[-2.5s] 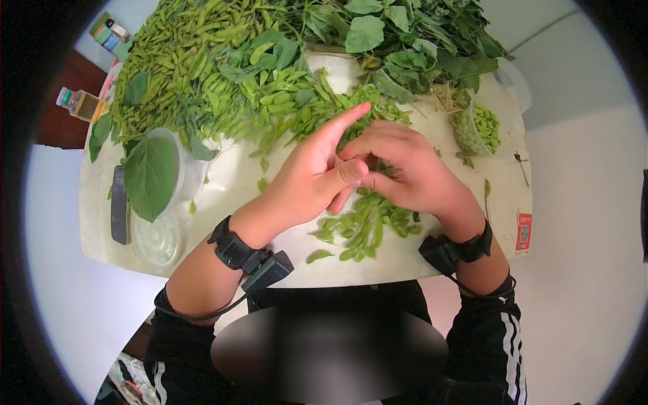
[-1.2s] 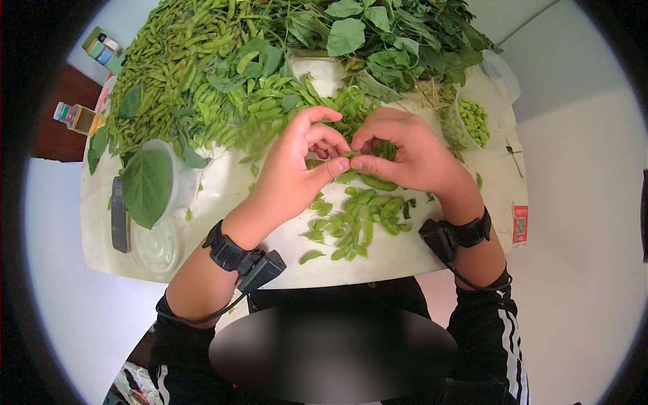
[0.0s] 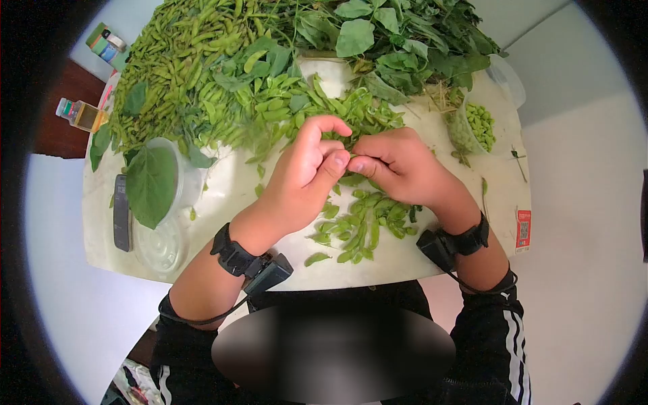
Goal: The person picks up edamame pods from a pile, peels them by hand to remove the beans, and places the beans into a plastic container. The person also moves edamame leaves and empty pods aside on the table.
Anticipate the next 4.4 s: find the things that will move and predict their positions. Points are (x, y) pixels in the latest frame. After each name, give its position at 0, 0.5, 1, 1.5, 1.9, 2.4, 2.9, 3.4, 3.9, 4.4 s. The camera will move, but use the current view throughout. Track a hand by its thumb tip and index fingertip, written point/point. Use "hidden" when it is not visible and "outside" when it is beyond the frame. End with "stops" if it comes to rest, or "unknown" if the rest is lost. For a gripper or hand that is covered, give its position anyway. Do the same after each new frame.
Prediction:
green edamame pod: (351, 155) (342, 164) (338, 149) (350, 149) (355, 154) (344, 158) (346, 167) (353, 151) stops
left hand: (345, 154)/(347, 134) (335, 144)/(346, 144) (328, 130)/(337, 135) (342, 160)/(343, 133) (344, 163)/(338, 129) (335, 158)/(323, 126) (341, 167)/(328, 133) (344, 163)/(333, 126) (343, 153)/(328, 122) (346, 155)/(331, 123)
right hand: (350, 165)/(367, 165) (366, 173)/(361, 160) (348, 162)/(355, 144) (353, 146)/(354, 137) (358, 165)/(350, 141) (352, 164)/(344, 153) (355, 167)/(348, 159) (356, 158)/(350, 146) (356, 161)/(355, 144) (362, 155)/(360, 141)

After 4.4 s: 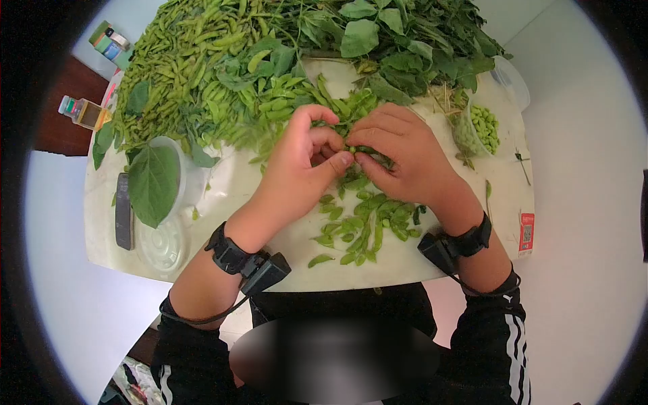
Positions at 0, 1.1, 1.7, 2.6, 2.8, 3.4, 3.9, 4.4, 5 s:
green edamame pod: (355, 150) (351, 155) (357, 156) (353, 167) (354, 157) (350, 151) (350, 146) (357, 147) (364, 151)
left hand: (350, 156)/(335, 124) (343, 143)/(336, 129) (348, 161)/(341, 152) (345, 169)/(337, 139) (342, 160)/(334, 133) (342, 151)/(323, 110) (343, 150)/(316, 101) (350, 158)/(336, 110) (359, 159)/(337, 120)
right hand: (366, 157)/(365, 142) (361, 168)/(364, 163) (360, 159)/(361, 159) (359, 174)/(357, 171) (357, 166)/(356, 164) (359, 152)/(354, 143) (356, 152)/(343, 137) (359, 155)/(351, 135) (358, 159)/(353, 150)

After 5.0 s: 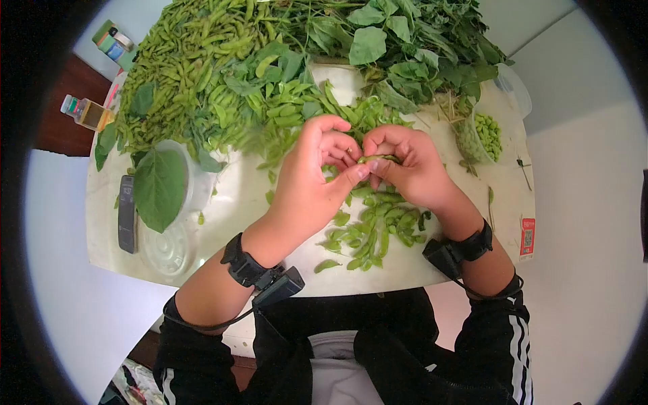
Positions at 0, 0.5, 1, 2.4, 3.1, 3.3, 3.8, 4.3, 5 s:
green edamame pod: (373, 159) (384, 144) hidden hidden hidden hidden hidden hidden hidden
green edamame pod: hidden hidden hidden (374, 152) (373, 167) (375, 168) (377, 171) (370, 158) (374, 141)
left hand: (368, 167)/(347, 128) (348, 146)/(325, 119) (354, 152)/(346, 139) (355, 160)/(346, 152) (362, 177)/(346, 178) (359, 175)/(348, 185) (365, 177)/(349, 182) (358, 171)/(349, 176) (362, 161)/(354, 157)
right hand: (366, 166)/(362, 157) (372, 156)/(364, 140) (487, 97)/(486, 91) (369, 158)/(368, 158) (365, 172)/(364, 178) (368, 177)/(365, 183) (371, 176)/(366, 184) (357, 174)/(368, 171) (366, 159)/(383, 159)

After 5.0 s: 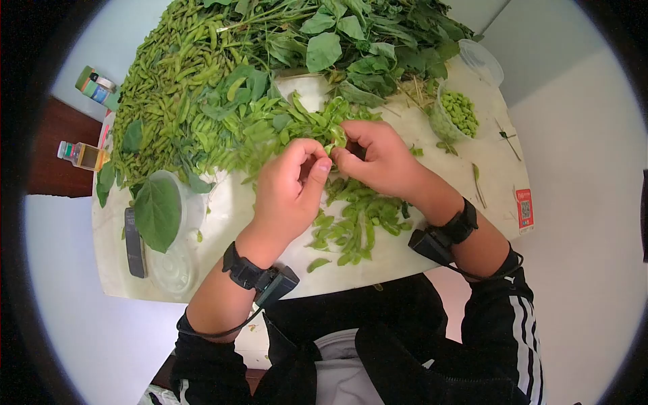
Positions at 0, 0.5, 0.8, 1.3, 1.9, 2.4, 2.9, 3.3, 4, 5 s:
green edamame pod: (337, 140) (336, 147) (335, 152) (321, 154) (326, 166) (356, 113) hidden hidden hidden hidden
long green edamame pod: (373, 191) (373, 191) (373, 191) (373, 191) (373, 191) (373, 191) (373, 191) (373, 191) (343, 190) (336, 172)
left hand: (328, 160)/(321, 158) (335, 170)/(326, 158) (336, 167)/(331, 168) (324, 160)/(326, 170) (326, 181)/(319, 186) (326, 161)/(326, 175) (328, 162)/(332, 162) (340, 189)/(349, 157) (338, 190)/(341, 181) (326, 161)/(325, 143)
right hand: (333, 158)/(351, 155) (341, 159)/(351, 154) (340, 163)/(346, 164) (329, 174)/(340, 161) (342, 180)/(345, 170) (350, 124)/(364, 116) (400, 97)/(397, 81) (440, 81)/(441, 71) (370, 128)/(360, 115) (341, 185)/(346, 170)

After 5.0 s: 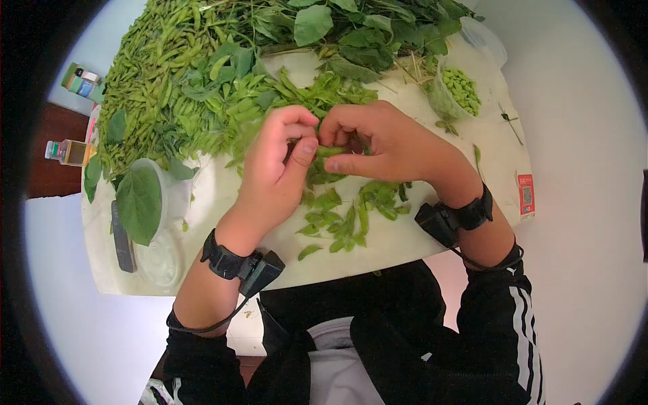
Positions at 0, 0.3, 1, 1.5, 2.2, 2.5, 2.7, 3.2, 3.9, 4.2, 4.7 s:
long green edamame pod: (326, 151) (325, 143) (312, 154) (318, 128) (314, 134) (310, 144) (310, 153) (307, 150) (310, 155) (307, 148) (294, 145)
left hand: (314, 139)/(313, 119) (315, 137)/(315, 127) (303, 132)/(315, 134) (320, 140)/(314, 134) (308, 141)/(305, 140) (313, 146)/(310, 149) (317, 155)/(312, 160) (310, 153)/(303, 151) (318, 158)/(313, 155) (314, 152)/(310, 151) (300, 143)/(292, 145)
right hand: (331, 165)/(337, 148) (329, 159)/(343, 148) (334, 160)/(337, 150) (330, 133)/(330, 111) (319, 146)/(323, 142) (317, 143)/(322, 150) (320, 151)/(323, 157) (325, 154)/(330, 141) (329, 152)/(338, 147) (339, 128)/(347, 133) (319, 137)/(324, 126)

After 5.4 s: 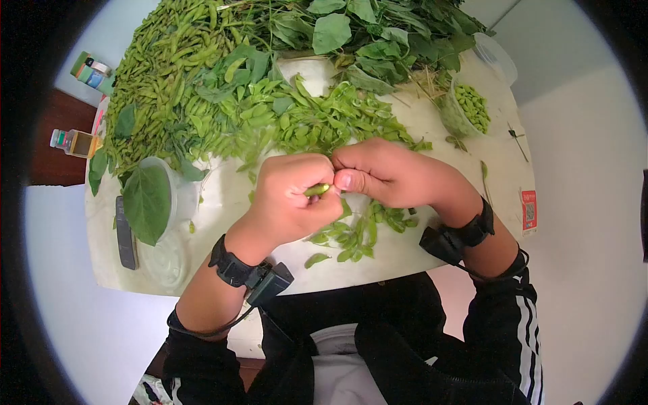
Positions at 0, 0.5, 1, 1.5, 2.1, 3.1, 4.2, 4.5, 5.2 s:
long green edamame pod: (319, 189) (317, 168) (322, 164) (333, 152) (346, 138) (299, 126) hidden hidden hidden
left hand: (335, 190)/(324, 190) (329, 169)/(314, 174) (334, 163)/(317, 166) (314, 132)/(323, 121) (325, 136)/(326, 135) (278, 113)/(296, 123) (325, 133)/(334, 172) (330, 140)/(338, 168) (310, 131)/(315, 164)
right hand: (335, 186)/(347, 182) (335, 172)/(342, 173) (335, 155)/(330, 162) (493, 66)/(493, 63) (348, 147)/(354, 151) (351, 170)/(363, 164) (341, 167)/(351, 156) (337, 170)/(352, 160) (329, 157)/(336, 158)

